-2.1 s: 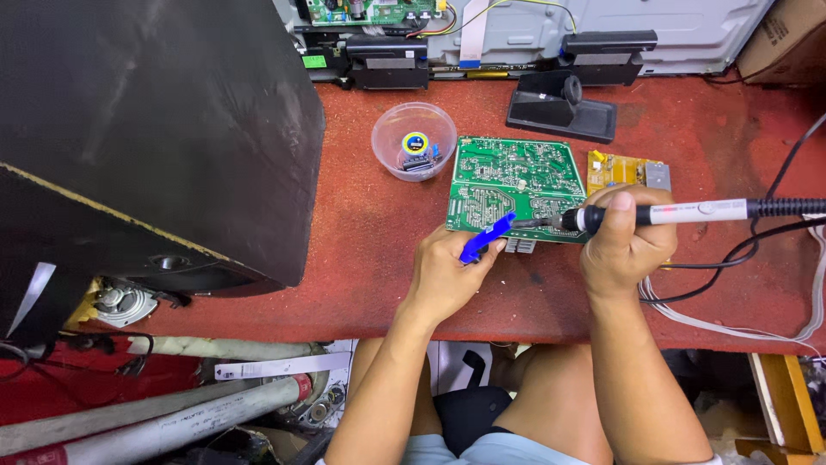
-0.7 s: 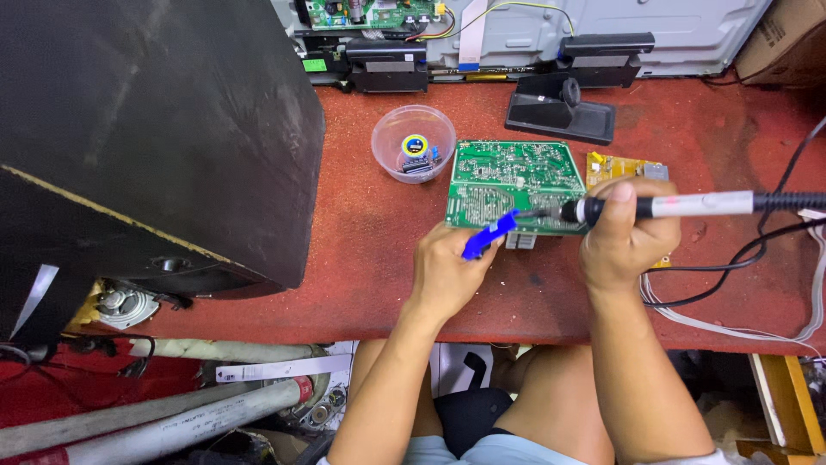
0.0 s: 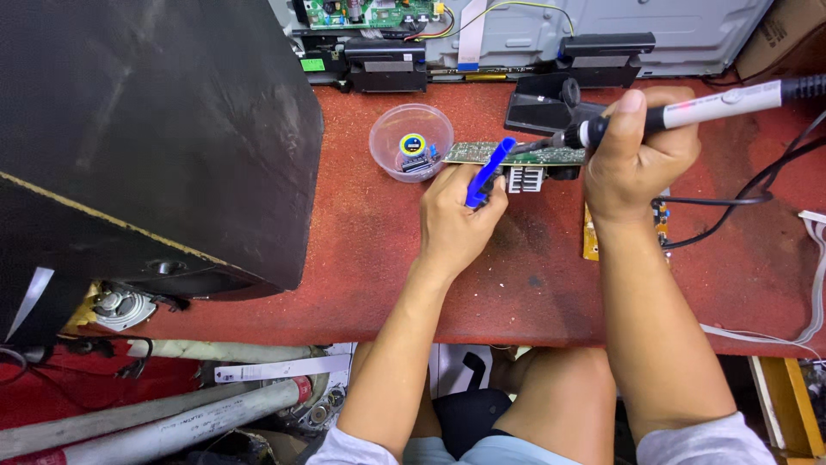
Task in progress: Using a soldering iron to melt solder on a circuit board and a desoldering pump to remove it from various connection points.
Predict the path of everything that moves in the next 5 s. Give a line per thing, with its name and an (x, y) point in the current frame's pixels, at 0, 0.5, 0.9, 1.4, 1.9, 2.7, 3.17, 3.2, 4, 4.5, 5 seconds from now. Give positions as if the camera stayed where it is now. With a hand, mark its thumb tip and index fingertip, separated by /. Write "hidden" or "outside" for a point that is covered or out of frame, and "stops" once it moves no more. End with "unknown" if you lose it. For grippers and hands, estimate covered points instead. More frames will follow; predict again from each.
white and black soldering iron: (671, 116) (669, 173) (667, 201) (670, 218) (667, 234) (669, 231) (668, 228) (668, 227) (659, 230) (649, 236) (626, 259)
blue and silver desoldering pump: (480, 186) (478, 228) (479, 244) (482, 252) (485, 261) (486, 256) (490, 260) (490, 259) (484, 261) (484, 273) (441, 267)
green circuit board: (516, 155) (516, 176) (519, 184) (521, 190) (523, 196) (523, 193) (522, 194) (522, 193) (522, 195) (520, 200) (519, 211)
left hand: (499, 180)/(478, 198) (497, 222)/(489, 226) (497, 239)/(483, 256) (502, 248)/(482, 272) (506, 257)/(487, 278) (502, 254)/(488, 267) (498, 260)/(489, 263) (497, 260)/(489, 263) (500, 266)/(488, 271) (501, 278)/(484, 289) (468, 277)/(463, 290)
right hand: (637, 95)/(629, 112) (635, 153)/(630, 166) (633, 182)/(622, 193) (637, 199)/(631, 209) (638, 215)/(627, 228) (640, 209)/(630, 220) (637, 206)/(624, 218) (636, 206)/(622, 219) (627, 210)/(615, 223) (614, 217)/(608, 229) (602, 243)/(596, 256)

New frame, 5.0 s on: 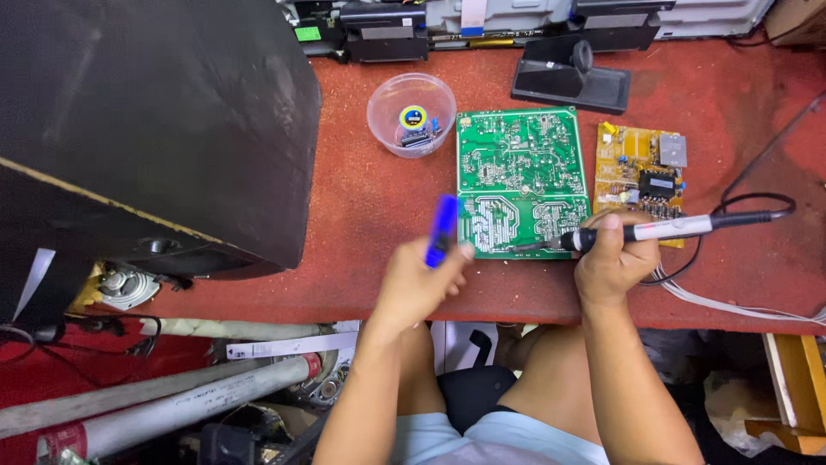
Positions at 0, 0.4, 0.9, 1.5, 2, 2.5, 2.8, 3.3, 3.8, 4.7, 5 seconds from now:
white and black soldering iron: (635, 232) (633, 231) (632, 231) (632, 230) (631, 233) (630, 231) (631, 230) (631, 231) (635, 231) (674, 236) (639, 228)
blue and silver desoldering pump: (440, 243) (392, 206) (415, 200) (427, 201) (439, 202) (462, 189) (460, 189) (464, 191) (469, 192) (508, 219) (423, 188)
left hand: (468, 252)/(463, 266) (391, 193)/(390, 176) (394, 180)/(417, 164) (404, 179)/(439, 174) (405, 177)/(463, 204) (451, 179)/(483, 173) (448, 181)/(480, 175) (454, 185)/(485, 178) (459, 188)/(490, 182) (526, 223)/(514, 192) (421, 179)/(427, 160)
right hand: (610, 216)/(603, 230) (610, 212)/(603, 226) (605, 214)/(595, 229) (610, 211)/(599, 225) (609, 215)/(598, 229) (608, 211)/(598, 224) (610, 213)/(597, 225) (609, 213)/(598, 226) (612, 213)/(600, 226) (661, 218)/(647, 227) (616, 211)/(606, 223)

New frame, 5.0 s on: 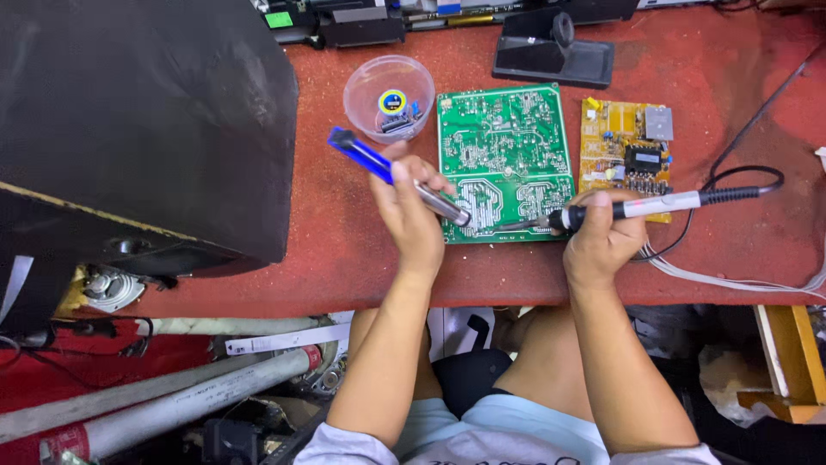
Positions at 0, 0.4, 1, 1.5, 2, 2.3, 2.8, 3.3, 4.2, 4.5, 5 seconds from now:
blue and silver desoldering pump: (400, 178) (408, 190) (412, 189) (418, 188) (422, 188) (423, 188) (431, 195) (422, 210) (420, 190) (425, 179) (433, 185)
left hand: (397, 169)/(403, 149) (413, 177)/(410, 158) (414, 178)/(413, 160) (428, 178)/(424, 159) (434, 179)/(431, 158) (435, 179)/(434, 158) (400, 192)/(453, 188) (356, 202)/(445, 234) (418, 186)/(422, 153) (433, 174)/(436, 146) (411, 181)/(460, 169)

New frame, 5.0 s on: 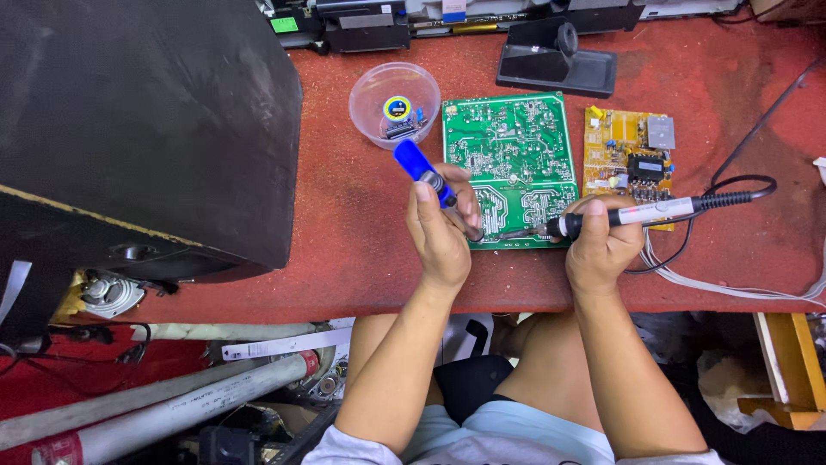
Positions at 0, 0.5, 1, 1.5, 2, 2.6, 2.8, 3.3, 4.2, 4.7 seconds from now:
white and black soldering iron: (619, 216) (622, 218) (679, 222) (683, 222) (621, 217) (618, 215) (619, 214) (617, 214) (618, 213) (635, 218)
blue and silver desoldering pump: (441, 191) (450, 189) (512, 201) (511, 195) (460, 184) (459, 185) (458, 185) (459, 186) (463, 187) (476, 190)
left hand: (420, 187)/(468, 175) (437, 182)/(477, 175) (531, 214)/(530, 181) (528, 209)/(526, 166) (478, 189)/(477, 151) (478, 190)/(476, 156) (479, 191)/(477, 157) (479, 191)/(479, 158) (482, 191)/(484, 158) (495, 199)/(494, 166)
right hand: (598, 202)/(587, 212) (599, 203)/(591, 215) (667, 206)/(652, 216) (673, 204)/(658, 214) (596, 200)/(591, 213) (595, 201)/(585, 213) (597, 201)/(587, 212) (595, 200)/(585, 212) (596, 199)/(585, 211) (611, 199)/(599, 212)

